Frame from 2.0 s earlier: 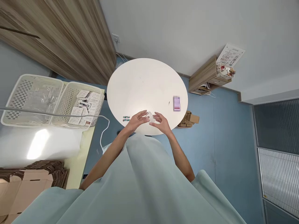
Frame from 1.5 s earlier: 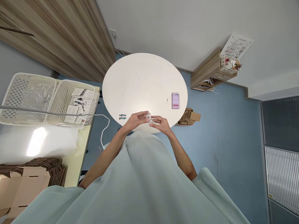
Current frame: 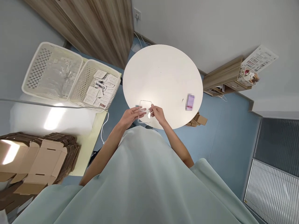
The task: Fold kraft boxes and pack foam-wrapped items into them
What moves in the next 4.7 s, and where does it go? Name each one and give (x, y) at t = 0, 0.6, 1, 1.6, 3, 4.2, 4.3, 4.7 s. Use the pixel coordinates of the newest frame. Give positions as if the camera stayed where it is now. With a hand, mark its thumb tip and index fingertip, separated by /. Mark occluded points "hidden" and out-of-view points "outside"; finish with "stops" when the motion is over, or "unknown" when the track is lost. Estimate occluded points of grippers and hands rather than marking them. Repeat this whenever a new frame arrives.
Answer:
clear hinged plastic case: (145, 112) (115, 113) (128, 111) (156, 111) (164, 113) (167, 115) (167, 115) (161, 114)
card of teal press-on nails: (138, 107) (139, 109) (146, 109) (158, 112) (163, 117) (167, 116) (167, 116) (161, 115)
left hand: (144, 111)/(144, 107) (113, 113)/(113, 109) (125, 110)/(126, 107) (153, 110)/(153, 107) (161, 111)/(162, 109) (165, 110)/(164, 110) (165, 113)/(163, 112) (160, 117)/(155, 114)
right hand: (151, 103)/(149, 110) (138, 111)/(141, 106) (148, 109)/(149, 107) (160, 112)/(162, 109) (174, 102)/(170, 106) (169, 119)/(167, 122) (170, 119)/(168, 122) (165, 118)/(164, 122)

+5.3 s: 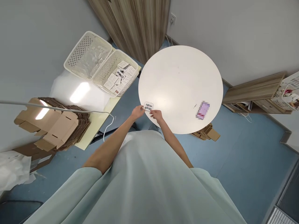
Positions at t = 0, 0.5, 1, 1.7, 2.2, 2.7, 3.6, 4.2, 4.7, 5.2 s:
clear hinged plastic case: (149, 106) (148, 107) (148, 107) (148, 107) (148, 107) (148, 107) (148, 107) (148, 107) (149, 107) (162, 108)
card of teal press-on nails: (149, 107) (148, 107) (148, 107) (148, 107) (148, 107) (148, 107) (148, 107) (148, 107) (149, 107) (162, 109)
white foam wrap sheet: (79, 93) (79, 93) (79, 93) (79, 93) (72, 95) (72, 110) (163, 106) (170, 105) (166, 103) (167, 105)
left hand: (146, 111)/(145, 108) (140, 111)/(141, 108) (99, 109)/(100, 103) (101, 109)/(105, 105) (92, 107)/(100, 105) (96, 126)/(101, 126) (160, 109)/(160, 103) (160, 111)/(158, 105) (144, 110)/(150, 103) (157, 112)/(161, 105)
right hand: (150, 109)/(150, 113) (150, 111)/(150, 112) (105, 110)/(110, 110) (102, 116)/(105, 116) (100, 104)/(104, 104) unknown

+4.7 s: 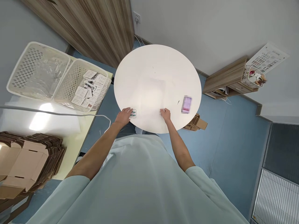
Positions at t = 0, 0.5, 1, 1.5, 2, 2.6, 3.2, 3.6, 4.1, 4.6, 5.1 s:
clear hinged plastic case: (133, 113) (146, 112) (149, 116) (150, 116) hidden hidden hidden hidden hidden hidden hidden
card of teal press-on nails: (133, 114) (146, 113) (149, 116) (150, 116) hidden hidden hidden hidden hidden hidden hidden
white foam wrap sheet: (149, 106) (152, 107) (154, 109) (152, 106) (148, 108) (148, 111) (149, 112) (150, 115) (149, 115) (147, 107) (148, 109)
left hand: (129, 118)/(133, 109) (142, 117)/(145, 109) (146, 119)/(150, 112) (146, 120)/(150, 111) (144, 116)/(144, 117) (144, 117)/(143, 117) (151, 121)/(152, 115) (146, 126)/(151, 117) (147, 121)/(148, 113) (147, 118)/(140, 107) (146, 116)/(147, 106)
right hand: (161, 109)/(162, 112) (163, 115)/(166, 114) (164, 120)/(164, 121) (158, 119)/(158, 120) (144, 121)/(145, 123) (152, 115)/(154, 116) (151, 116)/(153, 120) (153, 117)/(154, 119) (153, 120)/(151, 115) (151, 111)/(153, 111) (151, 111)/(148, 108)

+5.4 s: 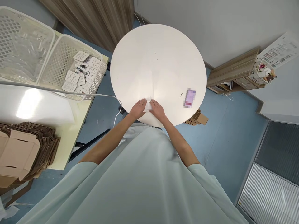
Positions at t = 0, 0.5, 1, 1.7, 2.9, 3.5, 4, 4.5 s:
white foam wrap sheet: (148, 104) (148, 105) (147, 99) (148, 106) (147, 100) (148, 99) (147, 99) (129, 95)
left hand: (145, 112)/(147, 101) (147, 110)/(145, 105) (146, 101)/(142, 98) (149, 116)/(149, 108) (144, 103)/(143, 96) (148, 103)/(148, 100) (145, 106)/(146, 100) (126, 102)/(127, 97)
right hand: (150, 110)/(149, 103) (150, 110)/(150, 107) (152, 101)/(153, 97) (150, 115)/(148, 109) (149, 106)/(149, 100) (151, 103)/(150, 106) (151, 106)/(151, 103) (134, 102)/(134, 99)

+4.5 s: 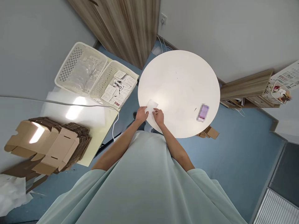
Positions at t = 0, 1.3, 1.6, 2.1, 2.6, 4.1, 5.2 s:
kraft cardboard box blank: (58, 151) (58, 151) (58, 151) (63, 150) (58, 149) (169, 112) (176, 112)
left hand: (147, 112)/(148, 107) (89, 139)/(86, 132) (83, 147)/(83, 142) (80, 145)/(85, 141) (76, 145)/(80, 143) (163, 125)/(171, 124) (160, 123)/(164, 119)
right hand: (154, 112)/(153, 110) (118, 140)/(120, 139) (94, 148)/(96, 146) (82, 148)/(82, 147) (91, 146)/(89, 142) (185, 126)/(183, 127) (182, 120)/(183, 114)

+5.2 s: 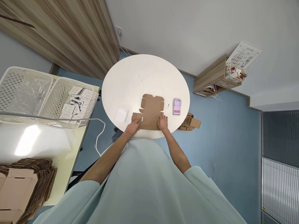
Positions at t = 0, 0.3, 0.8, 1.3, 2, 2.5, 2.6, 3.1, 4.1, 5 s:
left hand: (138, 129)/(142, 124) (139, 129)/(142, 125) (138, 128)/(141, 126) (139, 125)/(141, 119) (138, 122)/(141, 116) (138, 124)/(141, 119) (137, 124)/(138, 119) (139, 127)/(137, 126) stops
right hand: (160, 119)/(160, 113) (159, 117)/(161, 111) (155, 119)/(159, 109) (151, 129)/(158, 113) (151, 129)/(156, 113) (152, 128)/(156, 115) (152, 128)/(156, 116) (151, 128)/(156, 117) (150, 129)/(155, 118) (157, 126)/(157, 125)

